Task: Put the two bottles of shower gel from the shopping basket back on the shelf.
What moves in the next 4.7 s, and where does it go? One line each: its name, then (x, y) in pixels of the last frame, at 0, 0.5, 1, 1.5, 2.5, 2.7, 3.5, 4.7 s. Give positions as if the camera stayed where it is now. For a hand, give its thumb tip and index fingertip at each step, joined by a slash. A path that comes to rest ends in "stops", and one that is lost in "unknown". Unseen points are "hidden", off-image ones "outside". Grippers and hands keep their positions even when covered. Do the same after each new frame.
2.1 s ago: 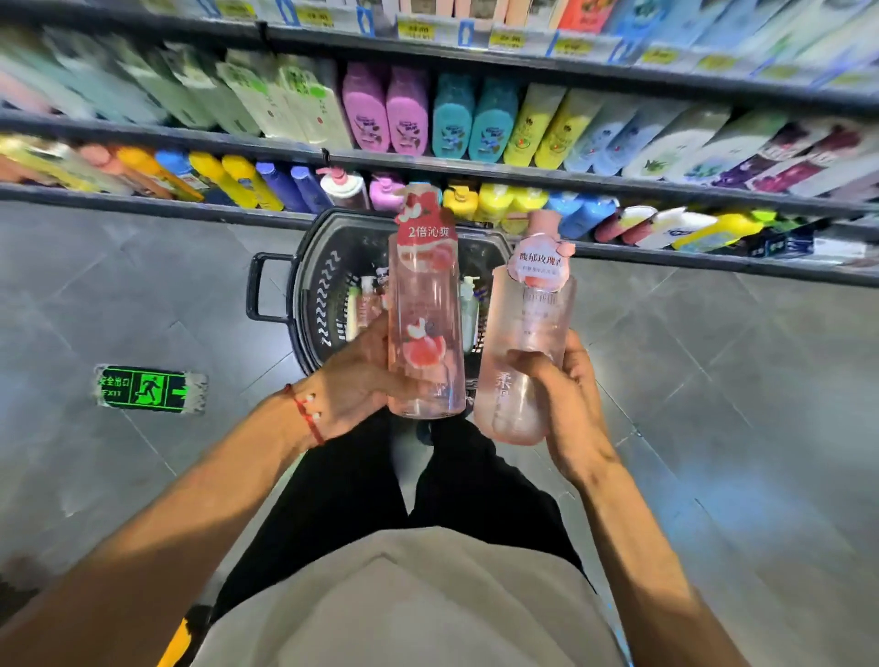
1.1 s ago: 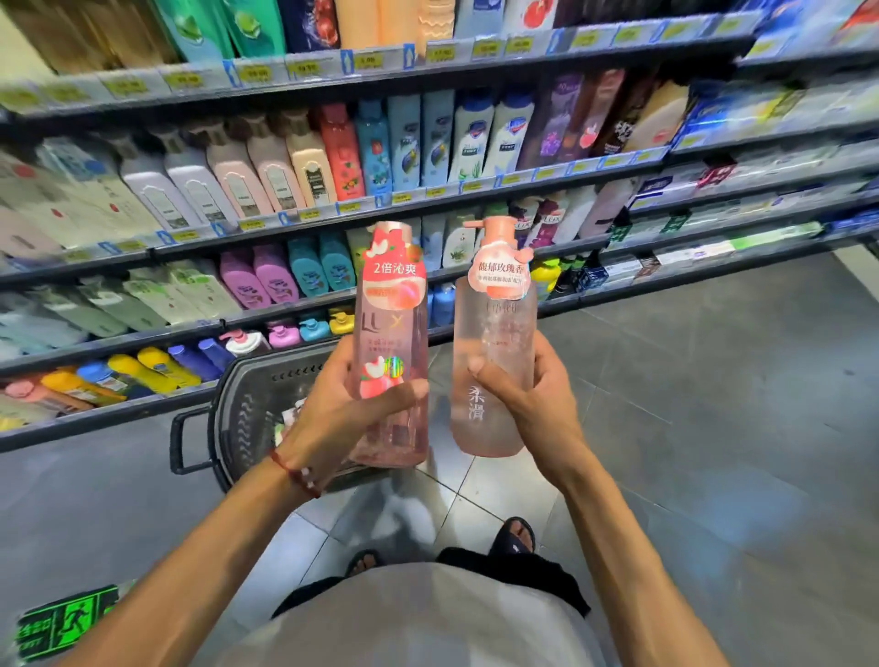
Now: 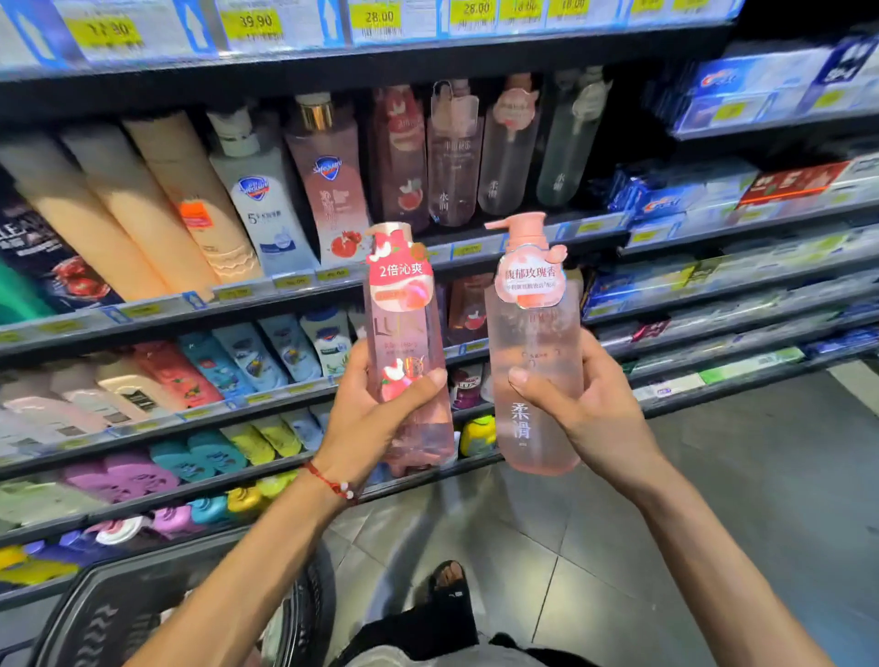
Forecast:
pink LUX shower gel bottle: (408, 351) (422, 285) (457, 288) (439, 261) (440, 172) (440, 180) (388, 189) (384, 199)
pale pink bottle with peach pump: (536, 355) (546, 246) (600, 216) (582, 217) (574, 195) (574, 193) (561, 204) (603, 204)
left hand: (447, 382)/(410, 346) (471, 276)/(430, 267) (520, 269)/(482, 268) (508, 235)/(455, 240) (485, 192)/(444, 136) (476, 202)/(431, 164) (442, 192)/(368, 193) (465, 278)/(470, 238)
right hand: (507, 378)/(527, 341) (532, 274)/(536, 242) (588, 249)/(585, 219) (570, 245)/(566, 214) (565, 225)/(564, 187) (563, 221)/(562, 185) (552, 232)/(549, 197) (584, 238)/(597, 204)

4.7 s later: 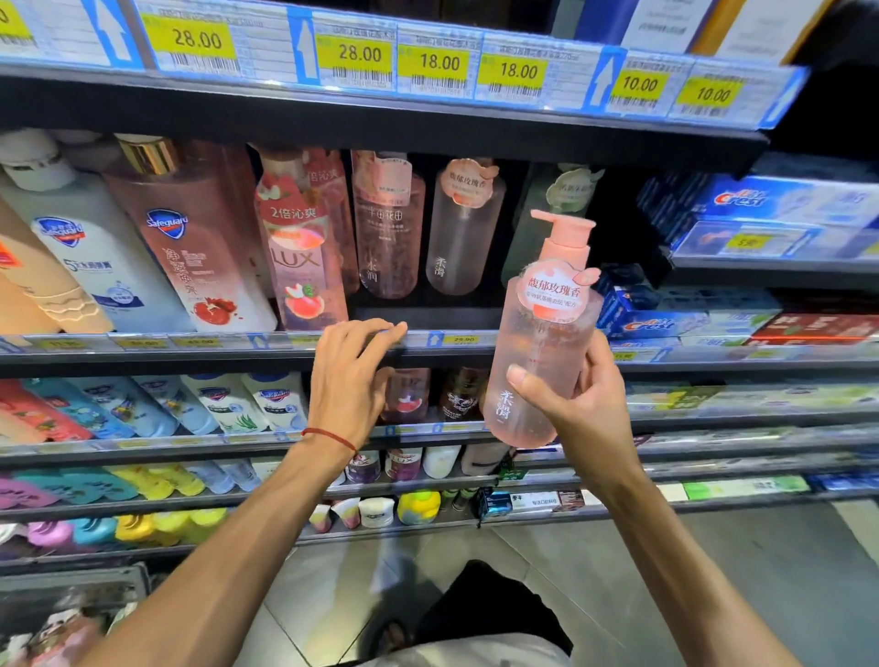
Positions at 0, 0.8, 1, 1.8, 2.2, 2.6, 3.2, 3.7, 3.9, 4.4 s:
pale pink bottle with peach pump: (543, 340) (551, 258) (523, 262) (488, 252) (482, 252) (482, 252) (482, 252) hidden hidden hidden
left hand: (380, 369)/(392, 324) (377, 367)/(391, 324) (377, 367)/(391, 323) (375, 369)/(388, 324) (391, 382)/(388, 325) (413, 461)/(398, 387) outside outside outside outside
right hand: (511, 376)/(543, 330) (505, 298)/(554, 258) (488, 307)/(531, 263) (472, 301)/(497, 263) (495, 329)/(514, 282) (467, 460)/(472, 388) outside/(365, 630) outside outside outside

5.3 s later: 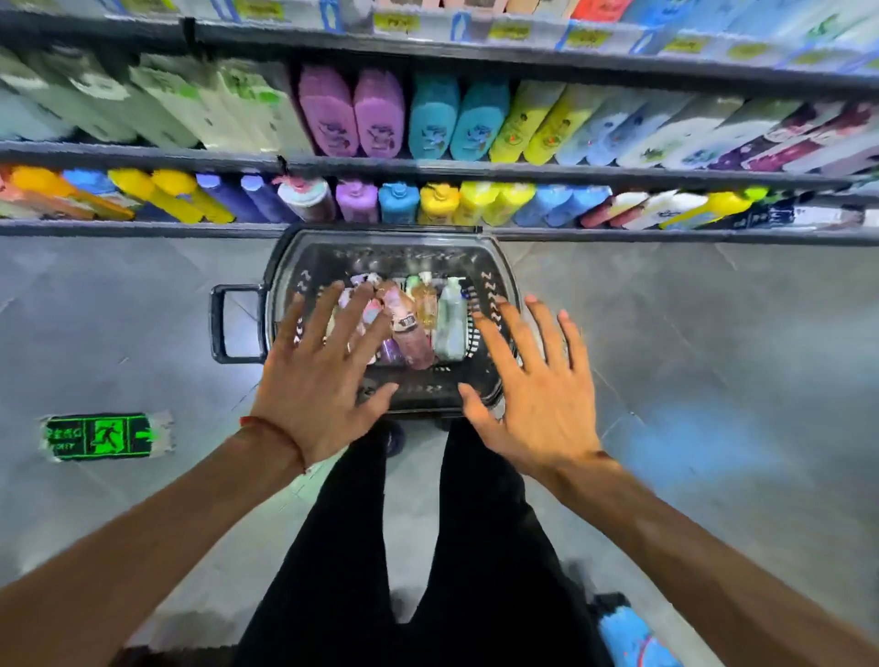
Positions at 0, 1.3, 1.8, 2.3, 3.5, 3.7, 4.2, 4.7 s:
green pump bottle: (450, 322) (451, 321) (451, 327) (452, 333) (451, 328) (456, 328) (515, 335) (674, 433)
pink pump bottle with portrait tag: (409, 334) (409, 334) (409, 334) (409, 334) (396, 326) (401, 324) (433, 343) (505, 450)
left hand: (385, 382)/(373, 313) (394, 337)/(383, 303) (390, 337)/(379, 306) (407, 339)/(394, 333) (403, 328)/(377, 315) (404, 319)/(392, 312) (429, 318)/(425, 311) (483, 388)/(501, 369)
right hand: (470, 380)/(490, 311) (439, 329)/(465, 320) (437, 338)/(462, 331) (443, 350)/(457, 339) (442, 338)/(458, 330) (446, 340)/(461, 332) (497, 359)/(507, 342) (650, 465)/(645, 414)

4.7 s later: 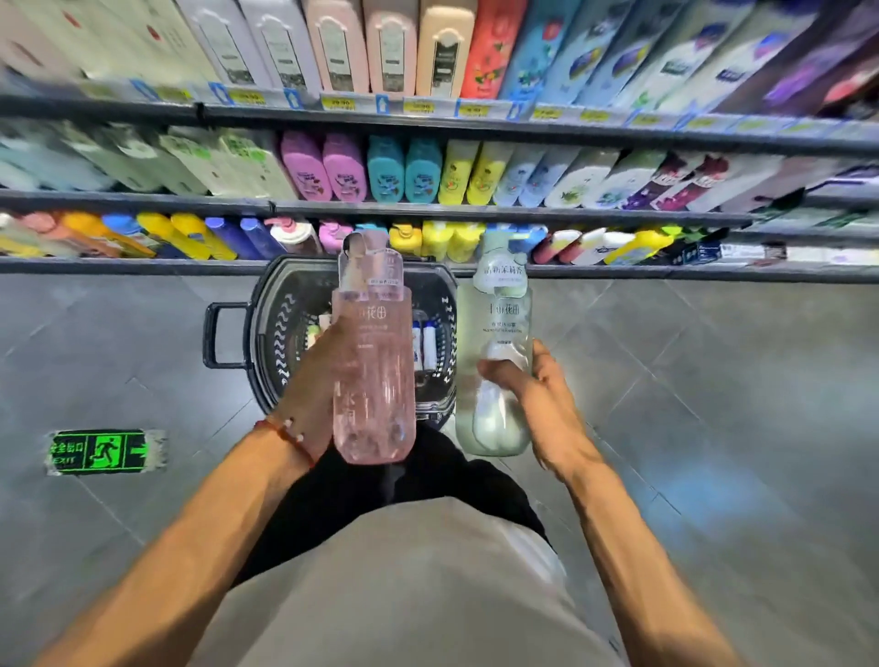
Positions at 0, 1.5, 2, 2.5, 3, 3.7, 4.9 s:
green pump bottle: (494, 351) outside outside outside outside outside outside
pink pump bottle with portrait tag: (374, 358) outside outside outside outside outside outside
left hand: (350, 306)/(387, 317) outside outside outside outside outside outside
right hand: (479, 373)/(490, 349) outside outside outside outside outside outside

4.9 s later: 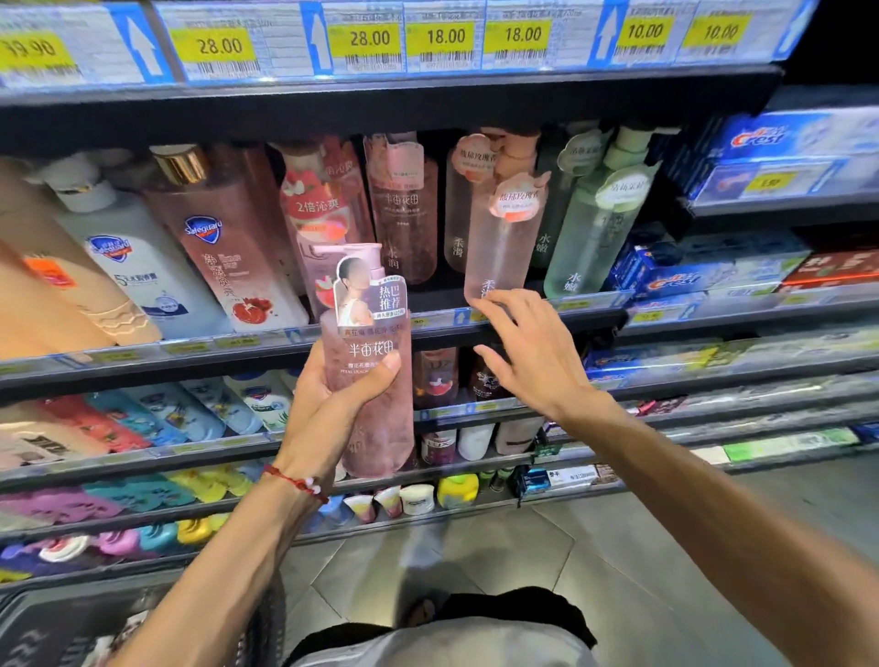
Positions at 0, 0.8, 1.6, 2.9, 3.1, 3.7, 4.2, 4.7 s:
pink pump bottle with portrait tag: (368, 371) (415, 247) (427, 242) (419, 230) (422, 235) (422, 235) (422, 235) hidden
left hand: (399, 366)/(380, 332) (449, 284)/(407, 221) (456, 267)/(412, 235) (449, 288)/(387, 250) (442, 332)/(396, 276) (405, 490)/(357, 433) outside outside
right hand: (482, 345)/(482, 299) (502, 334)/(490, 297) (502, 334)/(491, 297) (502, 334)/(489, 294) (496, 340)/(490, 297) (477, 439)/(453, 367) outside/(252, 578) outside

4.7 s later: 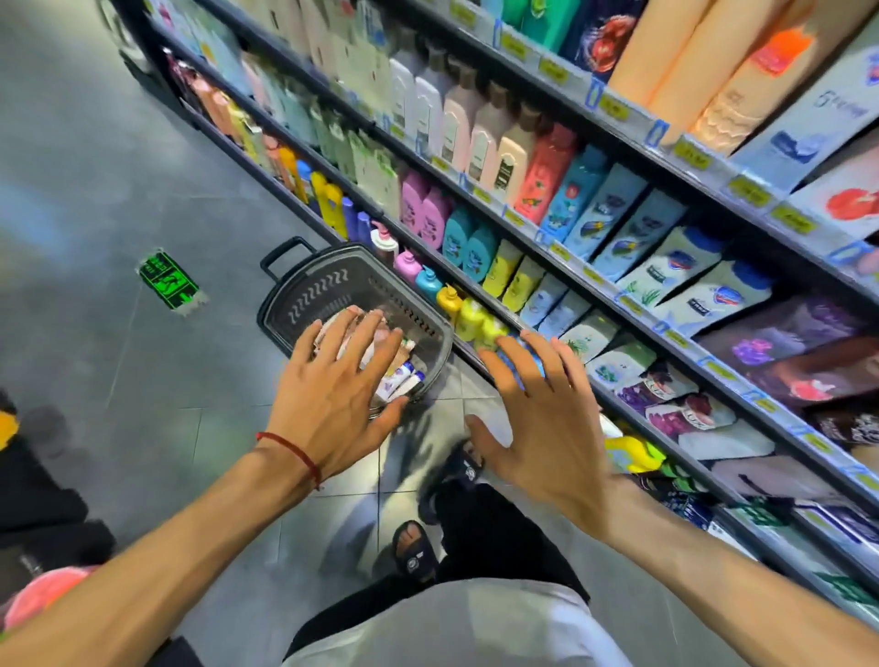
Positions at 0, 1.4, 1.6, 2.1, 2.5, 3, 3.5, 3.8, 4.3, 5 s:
small amber bottle: hidden (374, 301) (374, 301) (374, 301) (392, 342) (391, 357) (397, 351) (401, 350) (400, 351) (404, 304)
small pink bottle with white cap: hidden (380, 332) (380, 332) (380, 332) (380, 332) (380, 332) (380, 332) (383, 334) (378, 338) (382, 289)
left hand: (397, 393)/(382, 333) (297, 254)/(325, 232) (307, 272)/(332, 251) (334, 316)/(349, 298) (342, 330)/(354, 314) (339, 334)/(351, 320) (379, 338)/(370, 339) (394, 340)/(385, 348) (383, 352)/(371, 352) (380, 306)/(384, 301)
right hand: (471, 404)/(490, 345) (332, 262)/(369, 252) (329, 281)/(364, 274) (361, 325)/(384, 320) (385, 349)/(404, 356) (386, 359)/(397, 373) (392, 359)/(403, 364) (395, 358)/(407, 361) (393, 356)/(407, 362) (392, 318)/(414, 322)

